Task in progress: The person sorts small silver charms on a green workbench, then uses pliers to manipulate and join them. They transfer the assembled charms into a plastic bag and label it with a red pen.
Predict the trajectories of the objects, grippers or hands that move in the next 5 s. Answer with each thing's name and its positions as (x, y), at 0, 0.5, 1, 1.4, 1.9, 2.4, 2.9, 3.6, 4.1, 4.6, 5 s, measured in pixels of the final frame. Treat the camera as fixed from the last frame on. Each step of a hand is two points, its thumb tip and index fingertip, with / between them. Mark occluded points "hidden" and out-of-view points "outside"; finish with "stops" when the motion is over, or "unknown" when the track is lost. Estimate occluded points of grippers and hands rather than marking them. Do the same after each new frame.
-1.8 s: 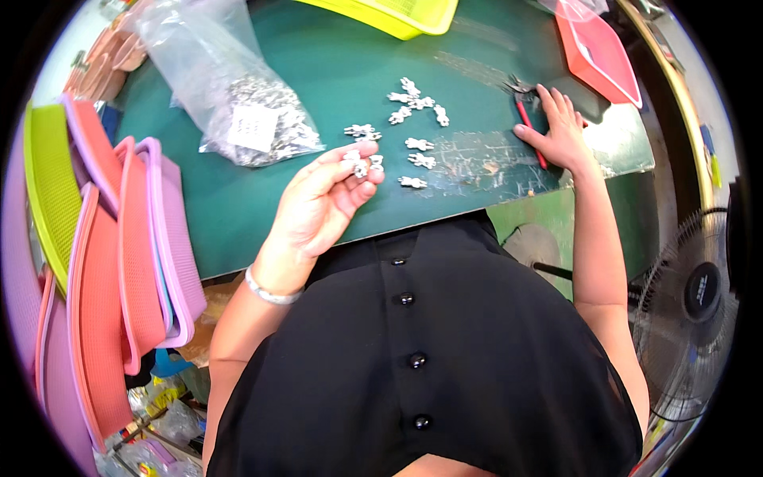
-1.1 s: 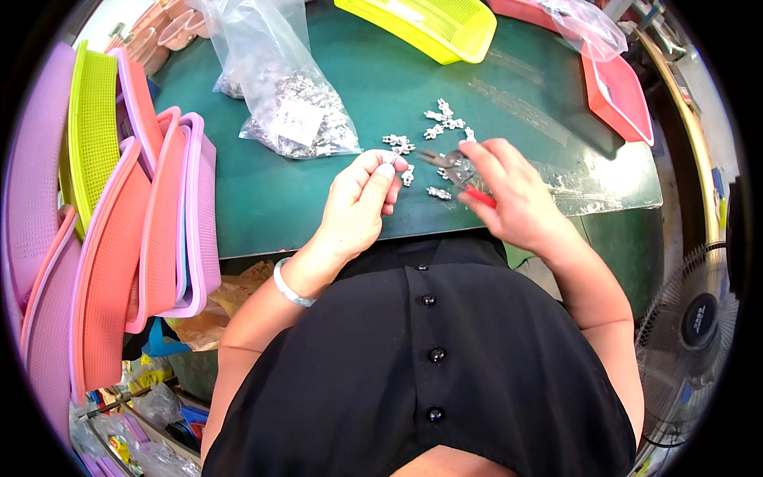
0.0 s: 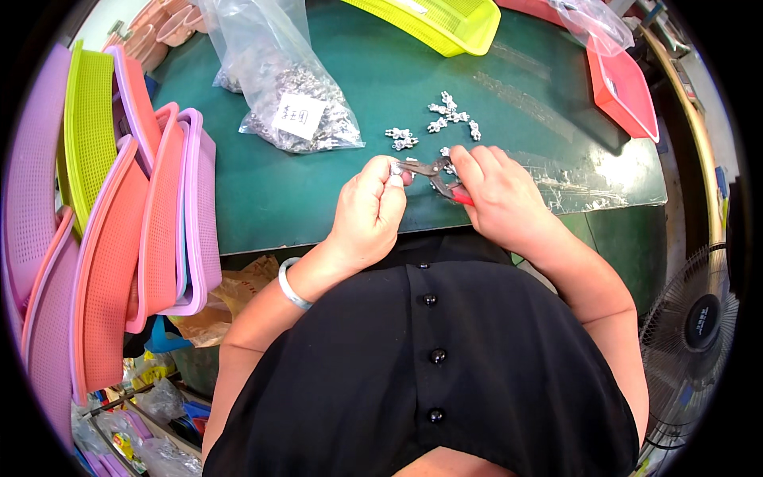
red-handled pliers: (459, 180) (471, 152) (457, 168) (452, 168) (458, 165) (545, 141) stops
small silver bear charm: (396, 171) (380, 152) (388, 155) (396, 154) (388, 146) (378, 179) (395, 192) hidden hidden (396, 176) (397, 178)
small silver bear charm: (442, 188) (442, 188) (442, 188) (442, 188) (442, 188) (442, 188) (444, 184) (434, 170) (429, 172) stops
left hand: (403, 179)/(410, 185) (378, 157)/(397, 149) (392, 164)/(402, 161) (397, 157)/(402, 156) (386, 148)/(403, 158) (387, 181)/(392, 184) (419, 189)/(424, 192) (418, 160)/(425, 169) (416, 164)/(422, 170) (420, 173)/(424, 170) (425, 177)/(424, 174)
right hand: (461, 193)/(456, 160) (475, 170)/(469, 122) (466, 184)/(456, 138) (462, 184)/(458, 145) (462, 182)/(464, 137) (524, 152)/(539, 120) (451, 195)/(455, 182) (443, 187)/(440, 167) (441, 187)/(433, 167) (441, 188)/(436, 171) (439, 189)/(436, 174)

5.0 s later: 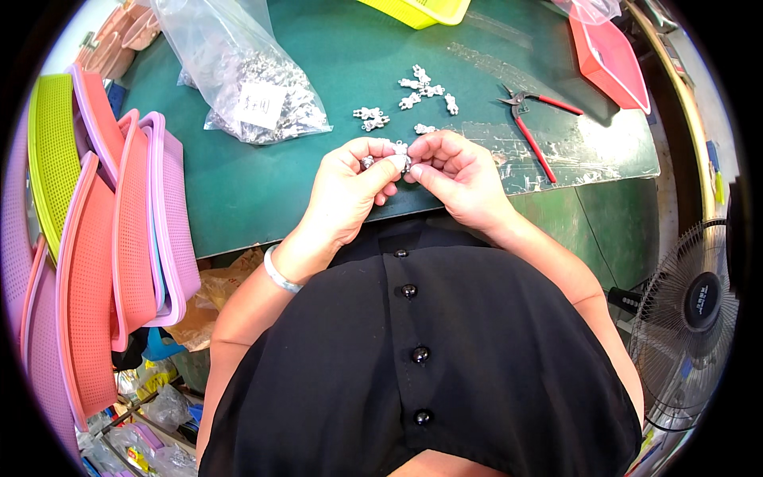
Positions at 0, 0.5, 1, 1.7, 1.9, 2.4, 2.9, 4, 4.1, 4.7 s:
red-handled pliers: (531, 116) (531, 116) (531, 116) (531, 116) (531, 116) (554, 121) (433, 125) (429, 125) (430, 125) (438, 133)
small silver bear charm: (367, 161) (359, 161) (371, 163) (418, 156) (413, 151) (371, 131) (345, 120) (342, 122) (344, 122) (356, 125)
small silver bear charm: (402, 157) (387, 164) (406, 160) (401, 159) (399, 159) stops
left hand: (398, 157)/(397, 154) (387, 157)/(385, 157) (401, 165)/(396, 159) (413, 152)/(428, 157) (406, 153)/(417, 150) (375, 137)/(383, 134) (352, 129)/(358, 113) (322, 112)/(353, 138) (324, 112)/(354, 140) (343, 122)/(372, 141)
right hand: (415, 170)/(410, 153) (453, 143)/(446, 132) (413, 161)/(411, 152) (431, 156)/(427, 144) (496, 133)/(505, 72) (555, 135)/(553, 103) (443, 152)/(446, 93) (438, 127)/(438, 91) (439, 128)/(438, 92) (437, 145)/(437, 104)

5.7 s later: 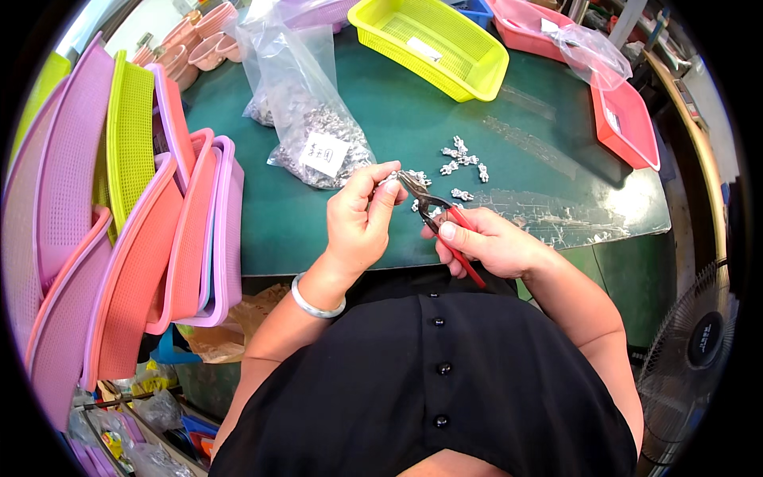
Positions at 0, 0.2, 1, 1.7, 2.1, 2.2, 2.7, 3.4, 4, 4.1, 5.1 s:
red-handled pliers: (444, 222) (443, 221) (439, 204) (429, 204) (431, 194) (434, 188) (422, 170) (422, 171) (419, 176) (418, 177) (430, 159)
small silver bear charm: (392, 179) (395, 181) (390, 166) (384, 149) (382, 145) (383, 140) (374, 128) (366, 127) (362, 133) (361, 133) (347, 137)
left hand: (394, 185)/(397, 168) (397, 186)/(397, 167) (387, 172)/(389, 160) (385, 157)/(385, 141) (383, 152)/(382, 140) (383, 148)/(382, 136) (374, 140)/(372, 128) (370, 134)/(370, 122) (364, 139)/(365, 129) (366, 139)/(364, 129) (346, 140)/(365, 139)
right hand: (439, 223)/(430, 244) (438, 220)/(432, 246) (420, 210)/(434, 222) (422, 181)/(412, 220) (412, 181)/(420, 212) (411, 179)/(420, 209) (398, 169)/(417, 187) (397, 163)/(410, 193) (393, 166)/(411, 199) (391, 170)/(413, 200) (413, 173)/(429, 165)

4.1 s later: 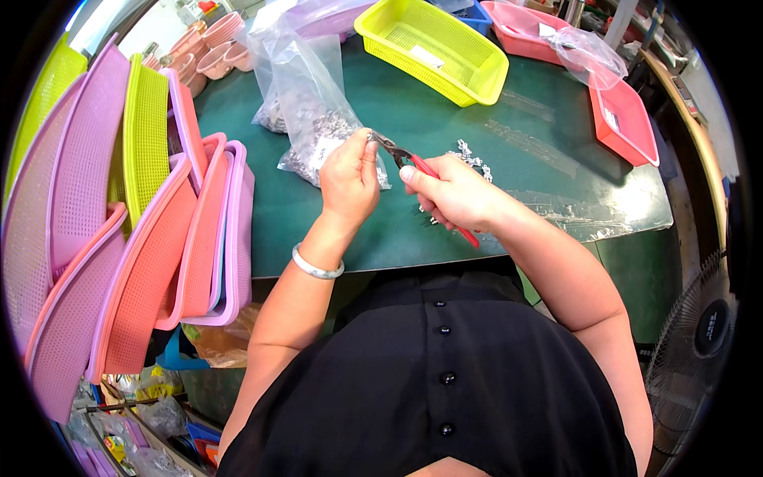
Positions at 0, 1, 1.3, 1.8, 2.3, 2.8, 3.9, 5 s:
red-handled pliers: (424, 175) (436, 158) (447, 165) (460, 185) (466, 188) (467, 185) (462, 196) (465, 174)
small silver bear charm: (370, 137) (357, 140) (375, 157) (400, 184) (407, 184) (412, 187) (410, 200) (390, 153)
left hand: (374, 143)/(372, 133) (356, 142)/(374, 142) (369, 158)/(395, 167) (392, 180)/(415, 197) (400, 185)/(422, 199) (400, 180)/(425, 205) (406, 195)/(418, 224) (388, 158)/(409, 151)
right hand: (399, 171)/(420, 200) (419, 173)/(435, 166) (435, 195)/(437, 151) (457, 206)/(451, 166) (461, 208)/(458, 172) (460, 209)/(455, 161) (460, 206)/(452, 177) (455, 192)/(453, 161)

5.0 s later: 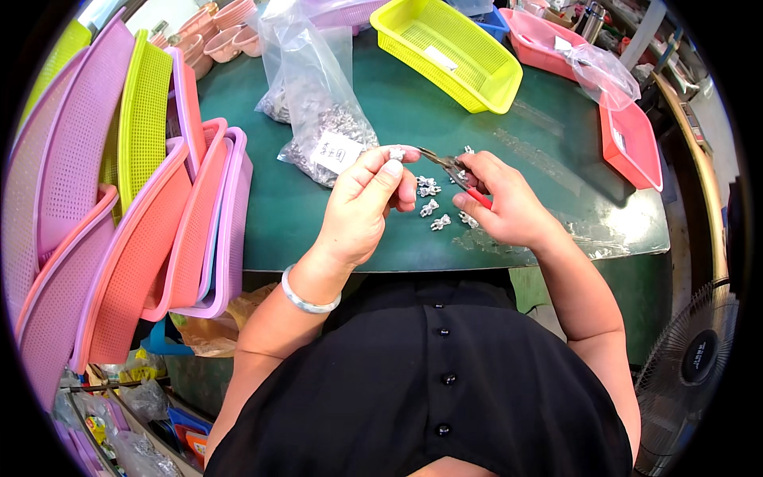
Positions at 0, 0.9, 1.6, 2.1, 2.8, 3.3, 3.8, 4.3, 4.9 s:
red-handled pliers: (472, 184) (499, 177) (561, 177) (561, 181) (554, 179) stops
small silver bear charm: (397, 155) (384, 170) (378, 180) (382, 188) (383, 203) (382, 207) (387, 197) (388, 197) (399, 211)
small silver bear charm: (429, 190) (429, 190) (429, 190) (429, 190) (429, 190) (428, 191) (415, 196) (417, 201) (436, 192)
left hand: (395, 160)/(417, 154) (392, 182)/(402, 160) (383, 202)/(394, 174) (384, 209)/(396, 182) (381, 195)/(396, 196) (379, 200)/(395, 193) (401, 192)/(406, 187) (405, 193)/(407, 185) (402, 191)/(415, 187)
right hand: (459, 200)/(460, 169) (487, 190)/(491, 159) (541, 180)/(566, 157) (546, 171)/(562, 155) (475, 191)/(471, 181) (445, 199)/(445, 193) (429, 212)/(433, 201) (433, 212)/(433, 207) (453, 202)/(453, 201)

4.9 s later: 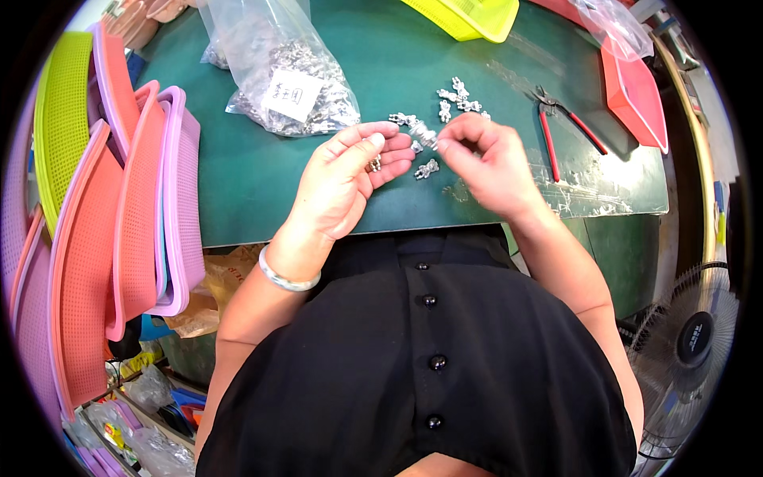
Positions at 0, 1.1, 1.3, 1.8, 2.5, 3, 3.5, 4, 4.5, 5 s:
small silver bear charm: (376, 159) hidden hidden (382, 175) (379, 174) (374, 180) (368, 185) (362, 191) (364, 192) (358, 189)
small silver bear charm: (427, 169) (427, 169) (427, 169) (430, 158) (423, 167) (423, 167) (433, 194) (516, 158) (523, 34) outside
small silver bear charm: (461, 165) (461, 165) (461, 165) (460, 164) (459, 164) (451, 174) (434, 194) (519, 153) (524, 36) outside
small silver bear charm: (462, 146) (462, 146) (462, 146) (462, 146) (462, 146) (462, 146) (462, 146) (462, 146) (467, 149) outside
small silver bear charm: (423, 135) (503, 128) stops
left hand: (378, 134)/(394, 128) (407, 180)/(398, 173) (412, 181)/(406, 173) (420, 165)/(417, 165) (404, 170)/(397, 172) (408, 182)/(397, 179) (417, 195)/(422, 186) (394, 184)/(397, 179) (389, 187)/(393, 182) (384, 183)/(390, 177)
right hand: (442, 145)/(442, 143) (464, 173)/(465, 156) (471, 180)/(474, 164) (451, 168)/(455, 155) (470, 180)/(472, 162) (479, 175)/(472, 158) (447, 201)/(442, 184) (522, 158)/(519, 137) (458, 151)/(464, 143) outside

